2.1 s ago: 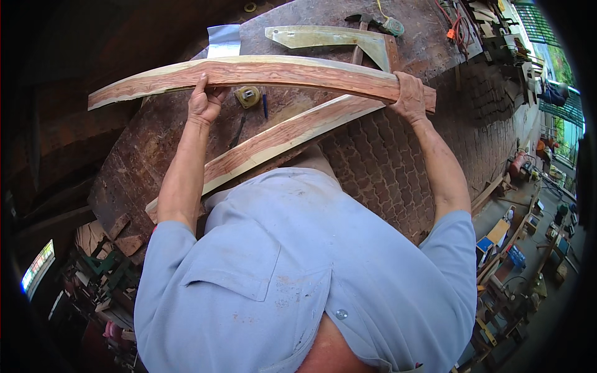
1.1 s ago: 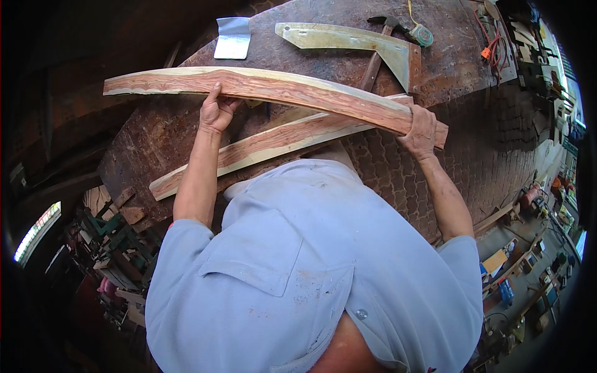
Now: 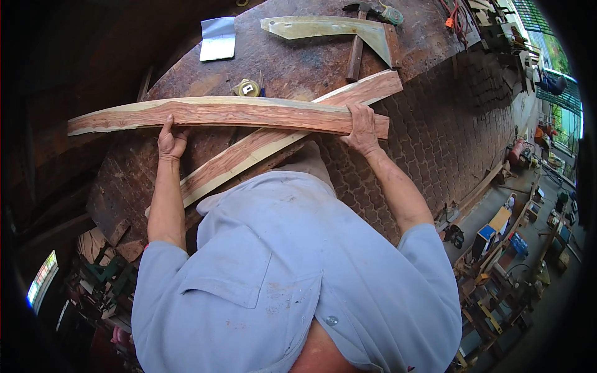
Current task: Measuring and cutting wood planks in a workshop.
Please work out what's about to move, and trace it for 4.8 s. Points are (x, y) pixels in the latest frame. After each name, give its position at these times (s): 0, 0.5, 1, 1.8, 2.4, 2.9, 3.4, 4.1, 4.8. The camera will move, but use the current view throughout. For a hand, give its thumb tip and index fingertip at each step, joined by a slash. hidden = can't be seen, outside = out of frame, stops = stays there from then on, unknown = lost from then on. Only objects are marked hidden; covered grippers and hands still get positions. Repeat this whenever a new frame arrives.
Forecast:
long reddish wood planks with pale edge, stacked: (229, 112) (230, 107) (232, 105) (233, 104) (246, 86) (296, 48) (312, 52) (300, 48) (278, 49)
left hand: (171, 115)/(176, 109) (177, 111)/(183, 105) (178, 108)/(185, 103) (178, 107)/(185, 102) (189, 91)/(197, 86) (260, 49)/(264, 48) (287, 54)/(291, 56) (246, 131)/(236, 133) (249, 127)/(242, 129)
right hand: (343, 135)/(350, 105) (346, 136)/(353, 105) (349, 133)/(356, 102) (346, 133)/(354, 105) (368, 115)/(379, 87) (426, 80)/(427, 60) (435, 65)/(431, 46) (427, 74)/(425, 43) (394, 213)/(396, 204)

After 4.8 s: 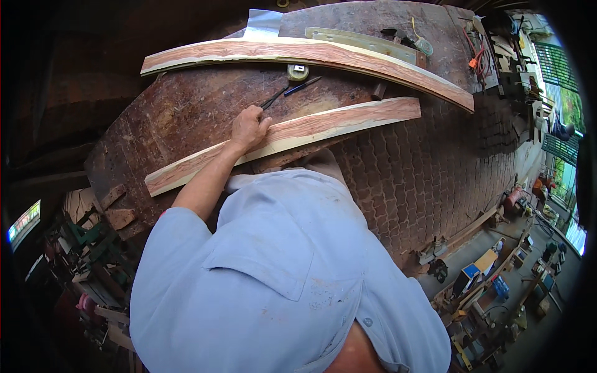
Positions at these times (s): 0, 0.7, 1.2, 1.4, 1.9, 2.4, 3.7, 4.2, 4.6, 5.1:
left hand: (268, 116)/(259, 115) (271, 148)/(265, 134) (270, 151)/(266, 134) (268, 152)/(265, 136) stops
right hand: (376, 226)/(379, 218) (349, 164)/(356, 159) (337, 194)/(338, 191) (335, 185)/(341, 182) (332, 180)/(337, 178) (339, 171)/(343, 170) (365, 140)/(369, 138) (362, 137)/(368, 138) (365, 138)/(371, 138) (356, 143)/(363, 141)

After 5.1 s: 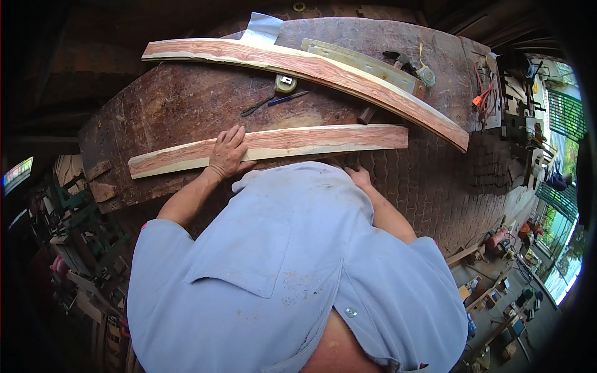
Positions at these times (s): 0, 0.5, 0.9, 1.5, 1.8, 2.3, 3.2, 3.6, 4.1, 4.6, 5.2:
single reddish wood plank with pale edge: (271, 144) (271, 144) (271, 144) (267, 147) (293, 160) (417, 237) (490, 269) (428, 286) (405, 292) (390, 276) (392, 280)
left hand: (251, 163)/(245, 145) (252, 162)/(248, 143) (251, 162)/(247, 147) (245, 168)/(243, 156) (262, 184)/(260, 171) (389, 253)/(401, 242) (465, 295)/(465, 295) (435, 257)/(437, 249) (447, 285)/(446, 282) (414, 313)/(413, 311) (409, 312)/(408, 308)
right hand: (346, 168)/(355, 167) (339, 182)/(345, 180) (322, 191)/(330, 189) (320, 194)/(328, 191) (314, 199)/(318, 188) (413, 256)/(413, 246) (472, 300)/(469, 295) (424, 303)/(415, 302) (404, 304)/(396, 304) (389, 285)/(382, 285) (389, 283)/(388, 289)

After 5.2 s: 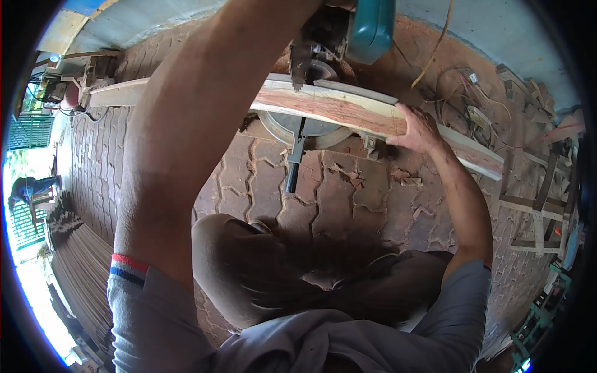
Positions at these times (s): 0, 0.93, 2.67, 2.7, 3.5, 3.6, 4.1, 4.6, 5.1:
single reddish wood plank with pale edge: (359, 112) (357, 108) (382, 112) (382, 112) (402, 136) (399, 149) (355, 199) (355, 191) (354, 191)
teal miter saw: (336, 39) (343, 66) (327, 102) (327, 103) (344, 61) (336, 59) (357, 53) (334, 71) (332, 82)
left hand: outside (383, 39)/(367, 28) (400, 64)/(379, 69) (403, 64)/(377, 67) outside outside outside (405, 39)/(391, 42) (403, 52)/(382, 54)
right hand: (394, 139)/(400, 103) (396, 135)/(401, 99) (395, 132)/(399, 98) (395, 132)/(399, 99) (413, 136)/(424, 131) (410, 148)/(420, 151) (359, 186)/(368, 198) (354, 172)/(364, 181) (354, 171)/(362, 181)

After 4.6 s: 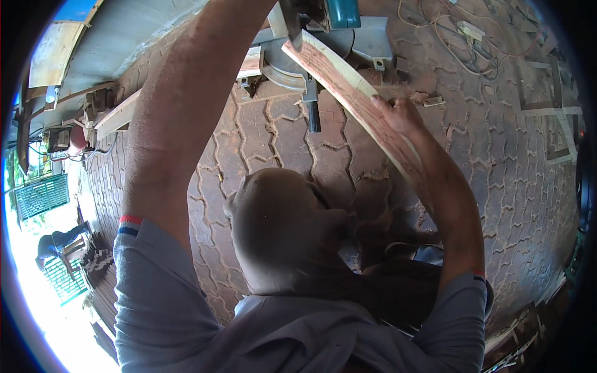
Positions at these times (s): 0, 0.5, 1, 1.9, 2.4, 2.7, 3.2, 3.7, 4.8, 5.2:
teal miter saw: (319, 17) (319, 31) (315, 39) (322, 40) (320, 33) (323, 36) (321, 17) (323, 5) (321, 13) (325, 29)

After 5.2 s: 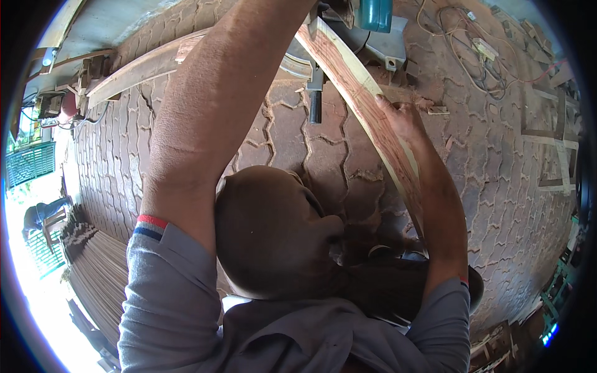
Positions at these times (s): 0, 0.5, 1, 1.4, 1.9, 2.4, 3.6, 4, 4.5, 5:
teal miter saw: (350, 17) (352, 19) (356, 26) (358, 32) (361, 48) (364, 53) (363, 55) stops

